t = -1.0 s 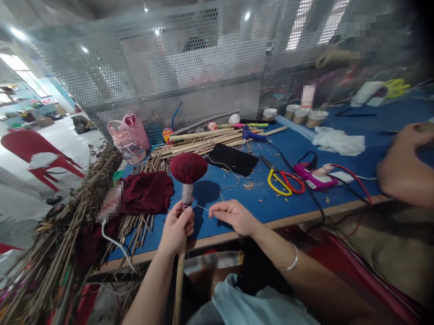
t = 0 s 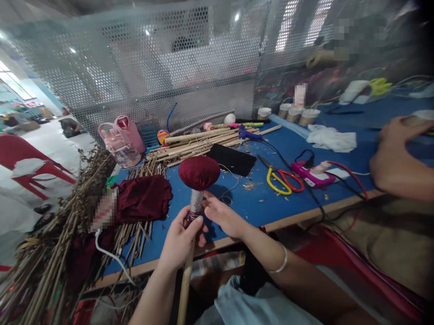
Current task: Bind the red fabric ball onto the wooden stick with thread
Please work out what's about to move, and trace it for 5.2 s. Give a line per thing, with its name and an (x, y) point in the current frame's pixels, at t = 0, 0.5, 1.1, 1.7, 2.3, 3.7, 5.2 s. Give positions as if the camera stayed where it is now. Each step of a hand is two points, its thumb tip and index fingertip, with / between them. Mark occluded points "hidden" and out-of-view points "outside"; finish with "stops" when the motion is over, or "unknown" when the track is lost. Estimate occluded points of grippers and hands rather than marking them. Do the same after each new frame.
wooden stick with red fabric ball head: (199, 172) (190, 173) (210, 178) (214, 180) (223, 187) (205, 165) (211, 145)
thin white thread: (224, 196) (198, 220) (230, 201) (233, 208) (231, 211) (233, 182) (223, 188)
left hand: (204, 216)/(201, 211) (183, 215)/(196, 214) (204, 225)/(196, 217) (200, 226)/(209, 232) (212, 238)/(205, 215) (201, 212)/(201, 202) (203, 171)/(204, 178)
right hand: (205, 210)/(196, 194) (203, 218)/(199, 222) (201, 222)/(197, 224) (204, 227)/(202, 228) (206, 232)/(207, 234) (199, 210)/(194, 207) (201, 169)/(205, 178)

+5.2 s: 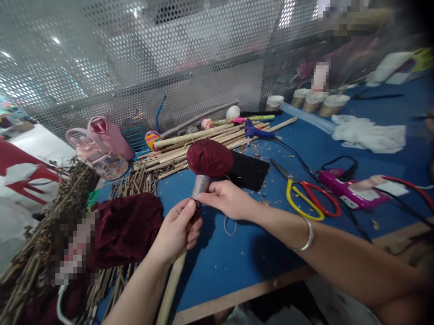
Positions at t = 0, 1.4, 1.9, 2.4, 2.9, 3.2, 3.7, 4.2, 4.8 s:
wooden stick with red fabric ball head: (210, 159) (211, 155) (207, 160) (212, 162) (205, 154) (196, 159) (205, 162) stops
thin white thread: (229, 226) (226, 218) (227, 179) (230, 216) (218, 176) (201, 198) (205, 200) (200, 196) (210, 194)
left hand: (198, 200)/(201, 206) (200, 207)/(197, 191) (204, 210)/(194, 203) (196, 205)/(198, 192) (199, 210)/(188, 185) (198, 203)/(193, 203) (202, 208)/(198, 212) (203, 212)/(198, 217) (202, 214)/(199, 219)
right hand: (196, 198)/(203, 205) (200, 202)/(199, 207) (196, 206)/(196, 207) (205, 213)/(199, 207) (200, 203)/(196, 204) (207, 205)/(206, 211) (193, 198)/(195, 202) (192, 191)/(195, 196) (188, 197)/(190, 198)

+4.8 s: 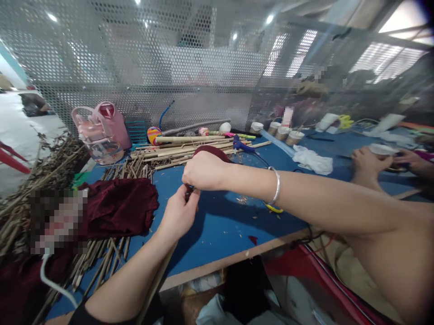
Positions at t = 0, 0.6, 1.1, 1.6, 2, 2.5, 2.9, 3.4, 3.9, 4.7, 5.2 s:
wooden stick with red fabric ball head: (209, 150) (207, 165) (172, 147) (181, 145) (189, 150) (229, 157) (199, 145) (204, 155) (210, 163) (215, 168) (216, 167)
thin white thread: (206, 182) (216, 179) (217, 197) (218, 217) (190, 177) (194, 179) (197, 181) (199, 189) (230, 172) (254, 181) (254, 181)
left hand: (202, 191)/(198, 197) (202, 194)/(198, 203) (169, 173)/(167, 181) (175, 174)/(172, 182) (184, 181)/(180, 188) (206, 190)/(200, 199) (197, 181)/(190, 177) (199, 184)/(191, 181) (205, 193)/(199, 190) (208, 201)/(208, 202) (208, 203)/(209, 200)
right hand: (192, 178)/(192, 181) (226, 177)/(220, 170) unknown

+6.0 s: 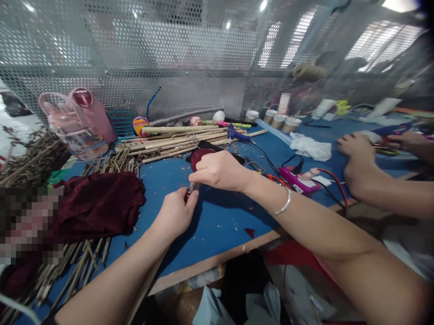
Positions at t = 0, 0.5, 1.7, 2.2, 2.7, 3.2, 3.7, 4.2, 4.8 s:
wooden stick with red fabric ball head: (199, 156) (202, 154) (215, 152) (204, 154) (203, 154) (234, 174) (194, 147) (193, 155) (190, 148)
thin white thread: (193, 185) (192, 190) (206, 196) (196, 188) (196, 187) (209, 180) (197, 177) (231, 199) (232, 190)
left hand: (197, 191)/(195, 203) (200, 192)/(196, 206) (200, 190)/(201, 190) (200, 196)/(201, 199) (201, 197)/(200, 202) (217, 206)/(216, 216) (185, 180)/(185, 187) (187, 184)/(188, 189) (189, 188)/(189, 196)
right hand: (195, 177)/(198, 181) (191, 182)/(195, 186) (214, 202)/(209, 207) (192, 182)/(193, 187) (194, 177)/(193, 181) (208, 169)/(206, 168) (206, 184)/(203, 188) (187, 184)/(185, 190) (179, 175)/(181, 179)

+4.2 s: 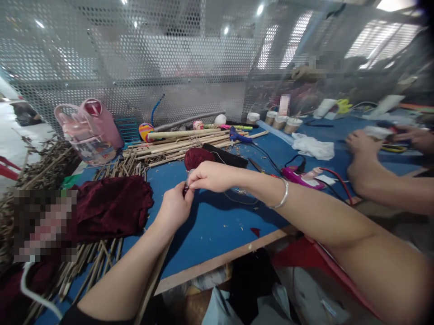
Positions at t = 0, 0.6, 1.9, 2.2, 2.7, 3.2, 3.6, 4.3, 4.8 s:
wooden stick with red fabric ball head: (198, 158) (195, 152) (207, 144) (200, 149) (196, 156) (195, 156) (199, 154) (251, 196) (160, 174)
thin white thread: (236, 200) (237, 191) (239, 205) (238, 205) (239, 196) (232, 191) (221, 159) (217, 155) (194, 243)
left hand: (193, 186)/(194, 191) (195, 190)/(195, 198) (197, 184)/(198, 191) (195, 187)/(193, 178) (193, 193)/(194, 186) (195, 196)/(194, 196) (196, 191)/(195, 200) (219, 242)/(222, 241) (158, 237)/(157, 225)
right hand: (193, 186)/(192, 192) (185, 177)/(187, 182) (202, 184)/(199, 188) (206, 187)/(203, 192) (197, 182)/(195, 186) (191, 179)/(189, 184) (190, 183)/(188, 185) (215, 202)/(215, 200) (222, 263)/(222, 275)

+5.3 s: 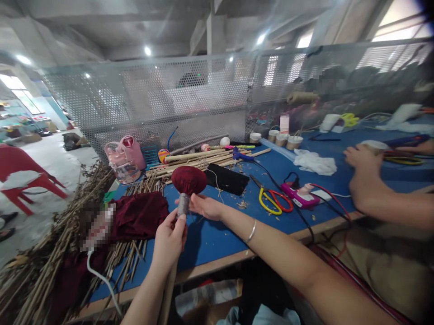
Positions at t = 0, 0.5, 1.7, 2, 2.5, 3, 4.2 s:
wooden stick with red fabric ball head: (189, 180) (184, 179) (200, 172) (194, 172) (195, 174) (202, 179) (200, 178)
thin white thread: (211, 214) (220, 194) (226, 222) (225, 223) (226, 224) (223, 214) (218, 214)
left hand: (185, 214)/(186, 213) (185, 209)/(179, 203) (196, 195)/(198, 198) (190, 195)/(189, 199) (190, 197)/(190, 201) (197, 202)/(198, 208) (201, 206)/(202, 212)

